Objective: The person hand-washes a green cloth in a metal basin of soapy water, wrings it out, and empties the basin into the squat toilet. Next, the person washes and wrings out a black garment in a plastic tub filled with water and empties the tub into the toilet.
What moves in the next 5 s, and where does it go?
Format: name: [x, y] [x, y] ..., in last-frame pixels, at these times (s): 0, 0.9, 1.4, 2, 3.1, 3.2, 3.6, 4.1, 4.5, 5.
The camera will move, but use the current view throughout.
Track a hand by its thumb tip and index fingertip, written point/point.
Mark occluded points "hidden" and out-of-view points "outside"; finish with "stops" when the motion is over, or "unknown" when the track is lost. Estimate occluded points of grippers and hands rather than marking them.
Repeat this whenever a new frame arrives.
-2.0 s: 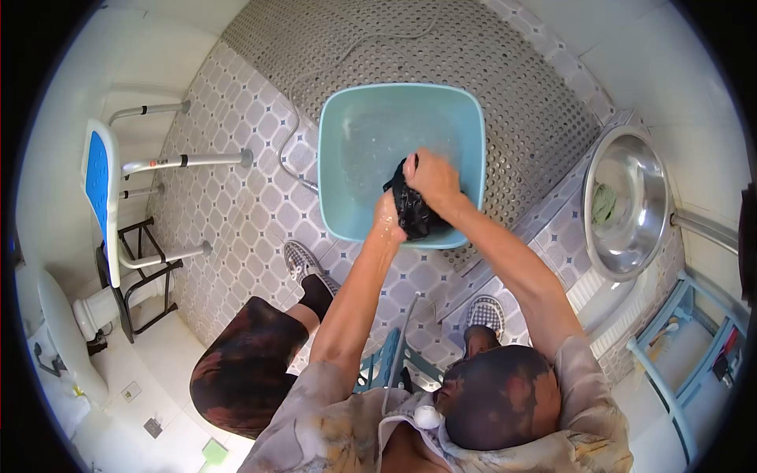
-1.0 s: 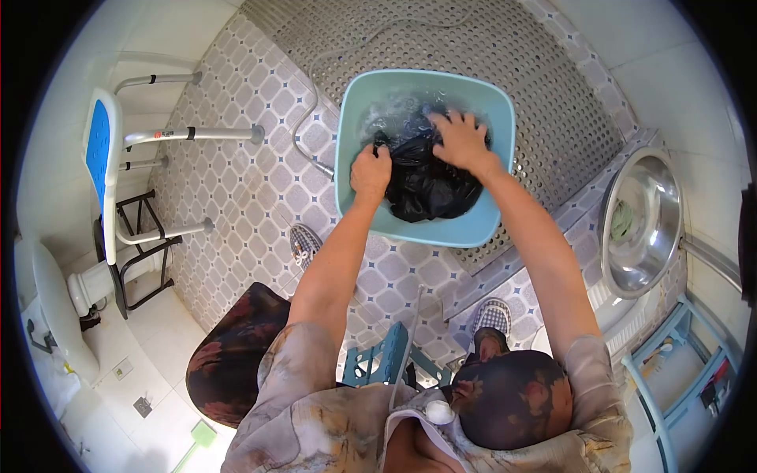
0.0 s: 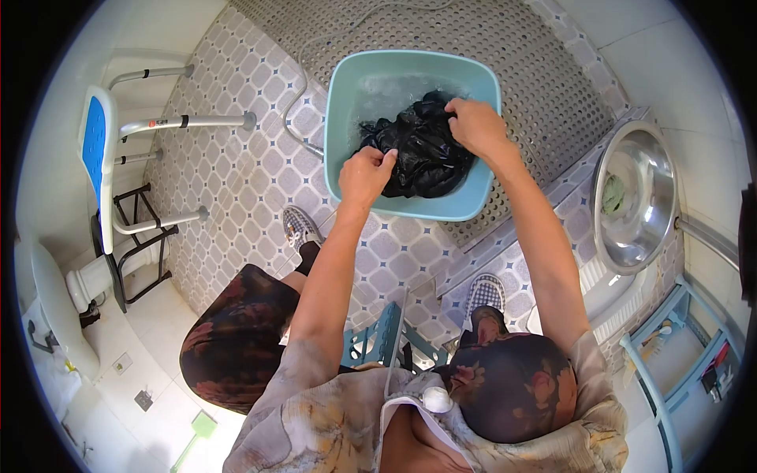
black garment: [421, 149] [400, 145] [209, 163] [411, 128] [404, 167] [395, 168] [394, 159] [418, 141] [420, 123] [442, 143]
left hand: [394, 159]/[381, 161] [319, 139]/[333, 129] [81, 206]/[116, 119] [431, 179]/[431, 158] [366, 164]/[403, 143] [350, 175]/[396, 130] [396, 167]/[450, 134] [440, 168]/[438, 172] [439, 160]/[413, 136] [384, 148]/[384, 146]
right hand: [456, 122]/[454, 109] [427, 91]/[421, 92] outside/[213, 28] [430, 151]/[435, 139] [416, 111]/[409, 101] [448, 112]/[444, 114] [456, 144]/[391, 155] [400, 126]/[411, 126] [408, 101]/[417, 92] [455, 123]/[457, 103]

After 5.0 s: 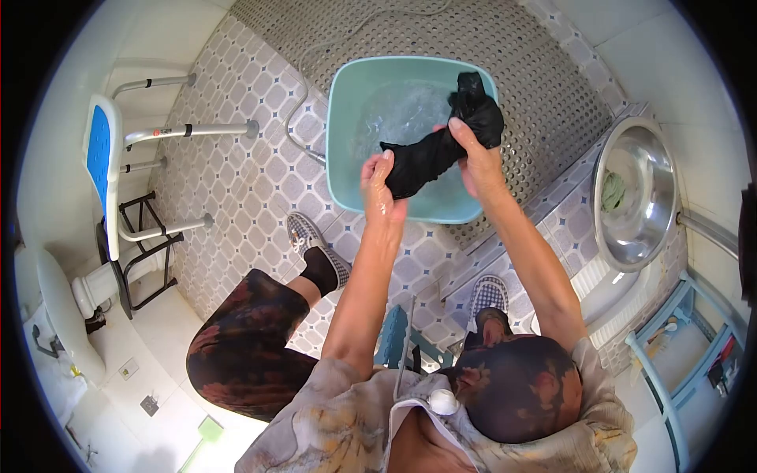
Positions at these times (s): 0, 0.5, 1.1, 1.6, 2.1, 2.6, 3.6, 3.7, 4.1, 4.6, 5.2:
black garment: [440, 147] [443, 139] [429, 149] [404, 196] [410, 183] [412, 176] [420, 220] [424, 218] [438, 230] [439, 232] [404, 199]
left hand: [384, 153]/[384, 151] [462, 222]/[465, 223] [463, 233]/[466, 231] [395, 150]/[411, 145] [390, 174]/[430, 144] [401, 156]/[429, 143] [462, 189]/[457, 197] [456, 187]/[454, 188] [458, 187]/[486, 194] [472, 195]/[472, 194] [428, 182]/[428, 183]
right hand: [452, 126]/[454, 107] [430, 156]/[427, 162] [427, 176]/[432, 167] [414, 163]/[419, 199] [456, 152]/[464, 110] [457, 131]/[435, 115] [423, 150]/[415, 151] [422, 147]/[420, 147] [447, 149]/[411, 134] [430, 157]/[419, 157] [384, 221]/[367, 193]

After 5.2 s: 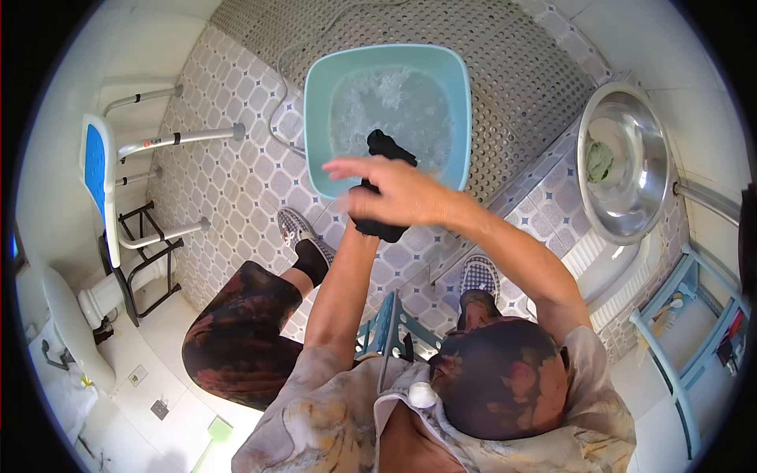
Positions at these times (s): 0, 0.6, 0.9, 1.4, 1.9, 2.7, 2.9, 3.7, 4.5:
black garment: [381, 183] [391, 151] [407, 162] [467, 208] [449, 196] [311, 185] [303, 184] [590, 145] [713, 343]
teal plastic tub: [387, 124] [387, 124] [387, 124] [387, 124] [387, 124] [389, 123] [396, 126] [622, 200] [645, 304]
left hand: [403, 164]/[403, 166] [377, 138]/[373, 130] [441, 173]/[423, 133] [462, 209]/[481, 199] [429, 208]/[455, 174] [302, 167]/[309, 154] [292, 165]/[302, 146] [605, 154]/[617, 81] [716, 348]/[715, 338]
right hand: [350, 202]/[332, 177] [464, 139]/[467, 124] [444, 117]/[430, 122] [388, 133]/[390, 137] [430, 149]/[424, 156] [466, 126]/[464, 119] [481, 136]/[479, 127] [639, 291]/[642, 275] [595, 310]/[593, 296]

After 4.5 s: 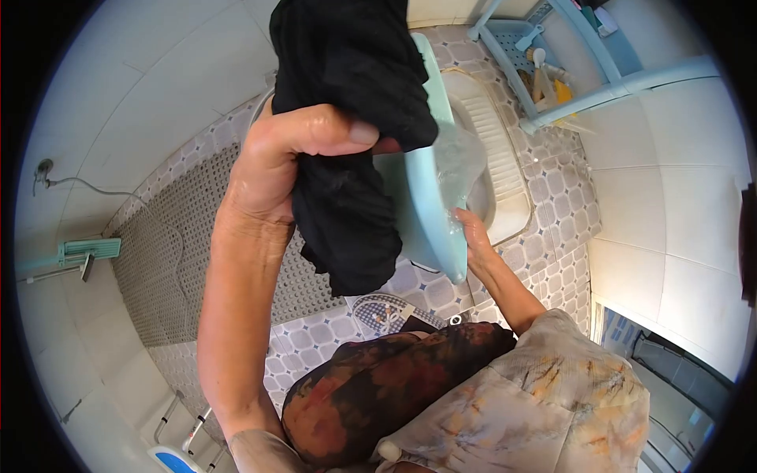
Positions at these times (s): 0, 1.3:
black garment: [347, 136] [246, 390]
teal plastic tub: [428, 166] [184, 243]
left hand: [341, 133]/[369, 106] [223, 392]/[224, 390]
right hand: [451, 210]/[438, 206] [248, 245]/[251, 248]

